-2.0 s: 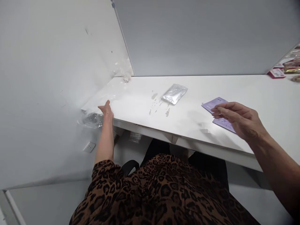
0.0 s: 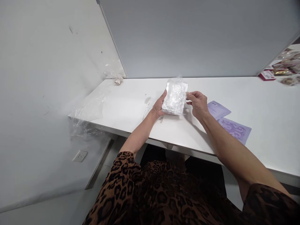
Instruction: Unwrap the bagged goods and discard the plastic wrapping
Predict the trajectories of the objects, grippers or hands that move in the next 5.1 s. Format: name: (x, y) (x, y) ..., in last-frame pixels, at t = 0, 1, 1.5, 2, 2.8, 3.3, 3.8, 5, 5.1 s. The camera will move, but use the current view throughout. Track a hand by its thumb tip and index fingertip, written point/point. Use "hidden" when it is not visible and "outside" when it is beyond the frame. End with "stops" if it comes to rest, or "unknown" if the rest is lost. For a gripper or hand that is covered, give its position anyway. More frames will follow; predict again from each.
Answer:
stack of silver foil pouches: (175, 98) (170, 96) (177, 96) (185, 97) (175, 108) (174, 105) (173, 102) (204, 103) (204, 107)
clear plastic wrap: (175, 96) (173, 111) (177, 114) (181, 118) (176, 119) (177, 117) (173, 113) stops
left hand: (167, 91)/(177, 91) (152, 89)/(170, 89) unknown
right hand: (185, 91)/(190, 95) (182, 112)/(182, 115) (188, 90)/(192, 92) (186, 95)/(195, 99) (177, 103)/(184, 93) (194, 86)/(198, 85) (169, 108)/(178, 95) (213, 108)/(219, 99) (222, 109)/(225, 101)

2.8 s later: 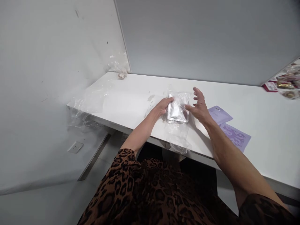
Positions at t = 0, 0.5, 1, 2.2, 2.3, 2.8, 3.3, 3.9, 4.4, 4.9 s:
stack of silver foil pouches: (178, 109) (178, 106) (177, 103) (207, 107) (207, 110) (202, 106) (203, 105) (207, 107) stops
clear plastic wrap: (178, 120) (178, 118) (177, 114) (178, 115) (177, 115) (176, 112) (174, 117) (166, 124) (112, 94) (95, 99)
right hand: (181, 104)/(189, 94) (200, 88)/(204, 89) (173, 108)/(183, 96) (216, 113)/(223, 104) (225, 114)/(229, 107) (202, 115)/(204, 106) (206, 113)/(212, 111) (173, 121)/(173, 125) (182, 129)/(180, 122) (225, 137)/(228, 126)

